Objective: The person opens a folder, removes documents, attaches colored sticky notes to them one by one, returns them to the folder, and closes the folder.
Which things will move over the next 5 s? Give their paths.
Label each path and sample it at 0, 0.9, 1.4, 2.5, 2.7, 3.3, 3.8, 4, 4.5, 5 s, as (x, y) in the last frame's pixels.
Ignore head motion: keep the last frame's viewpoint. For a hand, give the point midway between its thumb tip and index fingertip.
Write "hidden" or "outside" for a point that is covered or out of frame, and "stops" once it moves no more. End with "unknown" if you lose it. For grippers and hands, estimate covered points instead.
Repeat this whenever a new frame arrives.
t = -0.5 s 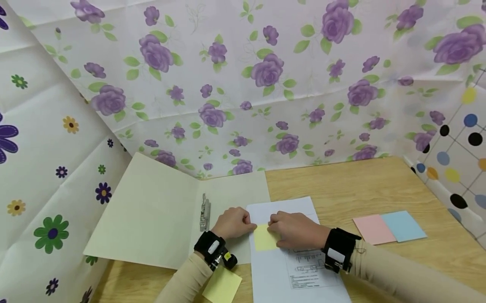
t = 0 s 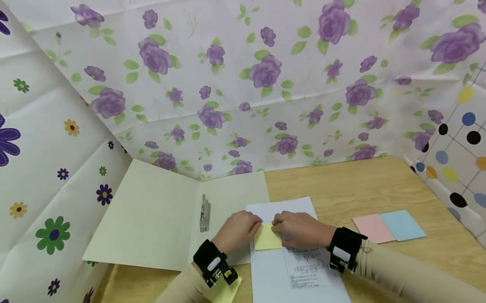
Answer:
pink sticky note pad: (374, 229) (374, 229) (374, 229) (364, 229) (364, 230) (364, 229) (364, 228) (363, 227) (348, 203) (310, 193)
left hand: (257, 223) (252, 231) (251, 230) (250, 232) (250, 231) (251, 232) (250, 232) (250, 232) (251, 205) (283, 201)
right hand: (274, 235) (273, 233) (297, 219) (358, 229) (358, 228) (358, 229) (356, 229) (353, 227) (337, 201) (301, 191)

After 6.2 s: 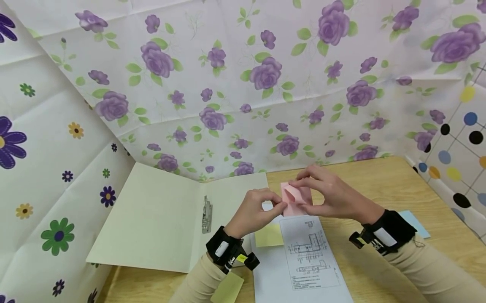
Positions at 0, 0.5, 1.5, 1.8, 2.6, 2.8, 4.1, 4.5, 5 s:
pink sticky note pad: (295, 199) (286, 198) (274, 204) (269, 205) (251, 231) (239, 251) (229, 289) (230, 293) (230, 293)
single pink sticky note: (302, 197) (298, 198) (293, 207) (292, 207) (304, 206) (309, 205) (311, 207) (308, 202) (306, 184)
left hand: (281, 206) (275, 202) (261, 206) (257, 208) (236, 227) (222, 244) (211, 284) (216, 263) (248, 200)
right hand: (290, 193) (295, 197) (298, 208) (297, 209) (306, 203) (313, 203) (314, 203) (311, 202) (307, 189)

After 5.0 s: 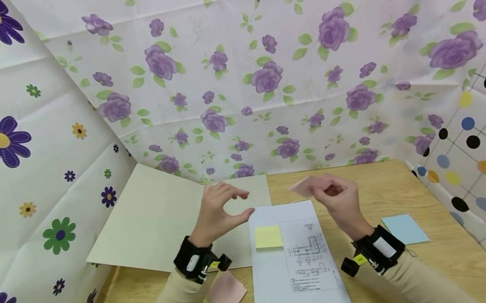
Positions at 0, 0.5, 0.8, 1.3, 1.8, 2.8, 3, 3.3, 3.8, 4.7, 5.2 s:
single pink sticky note: (306, 186) (296, 194) (291, 197) (292, 206) (297, 218) (309, 254) (310, 257) (310, 260) (310, 258) (305, 261) (311, 259)
left hand: (248, 201) (275, 199) (270, 198) (268, 202) (274, 209) (290, 240) stops
right hand: (307, 190) (294, 196) (295, 198) (296, 192) (299, 200) (314, 241) (315, 243) (315, 244) (314, 242) (304, 256) (314, 254)

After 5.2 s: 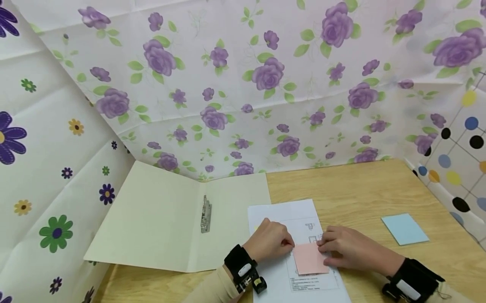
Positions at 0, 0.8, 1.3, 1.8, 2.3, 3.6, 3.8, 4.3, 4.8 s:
single pink sticky note: (311, 258) (312, 259) (311, 260) (311, 260) (311, 260) (355, 235) (358, 233) (354, 236) (354, 236)
blue sticky note pad: (406, 229) (406, 229) (406, 229) (406, 229) (406, 229) (406, 229) (406, 229) (406, 229) (396, 231)
white sheet with technical drawing: (292, 257) (292, 257) (292, 257) (293, 252) (293, 252) (337, 235) stops
single yellow sticky note: (266, 232) (266, 232) (266, 232) (266, 232) (266, 232) (311, 214) stops
left hand: (290, 243) (295, 259) (291, 258) (290, 259) (290, 260) (283, 246) stops
right hand: (313, 254) (314, 252) (308, 230) (301, 221) (299, 226) (350, 189) (354, 189) (356, 193) (388, 227)

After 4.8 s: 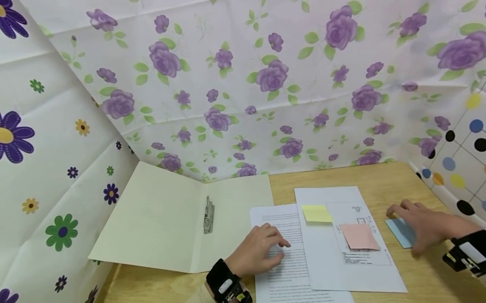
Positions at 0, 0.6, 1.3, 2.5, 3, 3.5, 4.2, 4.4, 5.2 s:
blue sticky note pad: (402, 232) (402, 232) (394, 228) (313, 201) (304, 203) (289, 187) (294, 194) (294, 194) (286, 192)
left hand: (283, 248) (280, 247) (274, 237) (296, 210) (291, 209) (276, 200) (285, 207) (285, 208) (275, 204)
right hand: (392, 229) (393, 231) (384, 228) (304, 203) (298, 204) (303, 183) (295, 186) (294, 188) (300, 189)

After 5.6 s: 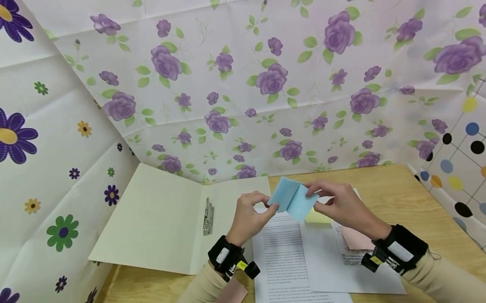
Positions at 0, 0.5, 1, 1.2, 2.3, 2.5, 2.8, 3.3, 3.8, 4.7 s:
blue sticky note pad: (284, 194) (283, 197) (280, 199) (279, 199) (253, 202) (238, 212) (214, 236) (221, 283) (221, 291) (221, 290)
single blue sticky note: (302, 204) (303, 207) (302, 209) (302, 209) (312, 201) (310, 202) (312, 201) (312, 203) (315, 203) (310, 184)
left hand: (272, 206) (270, 207) (267, 206) (265, 206) (239, 212) (225, 221) (202, 241) (204, 278) (200, 292) (235, 206)
right hand: (306, 199) (311, 204) (309, 204) (308, 204) (319, 198) (318, 199) (320, 200) (321, 201) (322, 200) (311, 192)

